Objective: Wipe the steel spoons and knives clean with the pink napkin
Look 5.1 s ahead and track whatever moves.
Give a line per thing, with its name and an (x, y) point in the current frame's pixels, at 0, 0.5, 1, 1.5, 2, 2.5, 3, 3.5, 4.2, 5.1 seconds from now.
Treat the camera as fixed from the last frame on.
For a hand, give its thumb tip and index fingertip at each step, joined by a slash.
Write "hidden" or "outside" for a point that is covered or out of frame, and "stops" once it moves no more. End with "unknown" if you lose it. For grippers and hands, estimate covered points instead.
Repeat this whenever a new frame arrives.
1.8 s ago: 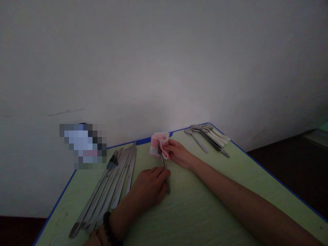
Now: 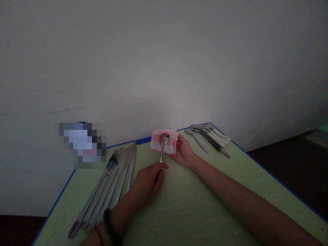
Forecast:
pink and white napkin: (165, 141) (163, 142) (161, 143) (162, 142) (161, 141) (166, 142) (168, 140) (168, 143) (170, 141) (172, 139)
left hand: (163, 171)/(168, 169) (163, 171)/(168, 169) (162, 172)/(169, 169) (162, 171)/(168, 163) (160, 171)/(166, 163) (162, 174)/(169, 164) (162, 174)/(170, 170) (164, 176)/(171, 174) (163, 174)/(171, 175) (157, 165)/(162, 156)
right hand: (173, 132)/(162, 133) (170, 140)/(165, 139) (163, 144)/(163, 144) (164, 138)/(164, 140) (164, 143)/(163, 139) (164, 144)/(162, 141) (168, 138)/(166, 136) (164, 141)/(162, 142) (166, 139)/(163, 140) (169, 135)/(168, 135)

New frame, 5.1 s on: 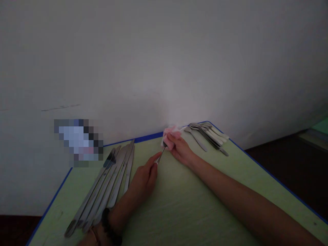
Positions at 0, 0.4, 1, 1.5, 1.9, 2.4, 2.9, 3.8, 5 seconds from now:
left hand: (155, 163)/(160, 154) (158, 166)/(160, 155) (160, 169)/(162, 154) stops
right hand: (167, 133)/(167, 133) (164, 138)/(164, 137) (164, 138)/(163, 138) (164, 138)/(163, 137) (163, 139)/(163, 138) stops

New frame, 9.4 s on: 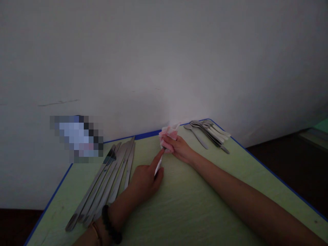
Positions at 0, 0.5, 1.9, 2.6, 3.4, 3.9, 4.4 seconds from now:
left hand: (161, 169)/(161, 150) (161, 169)/(161, 150) (161, 169)/(161, 150) (161, 169)/(161, 150) (160, 168)/(161, 150) (160, 164)/(161, 150) (160, 163)/(160, 169)
right hand: (163, 136)/(161, 135) (164, 136)/(161, 136) (163, 137)/(161, 135) (163, 136)/(161, 136) (161, 137)/(158, 138) (162, 135)/(159, 143) (168, 130)/(161, 139)

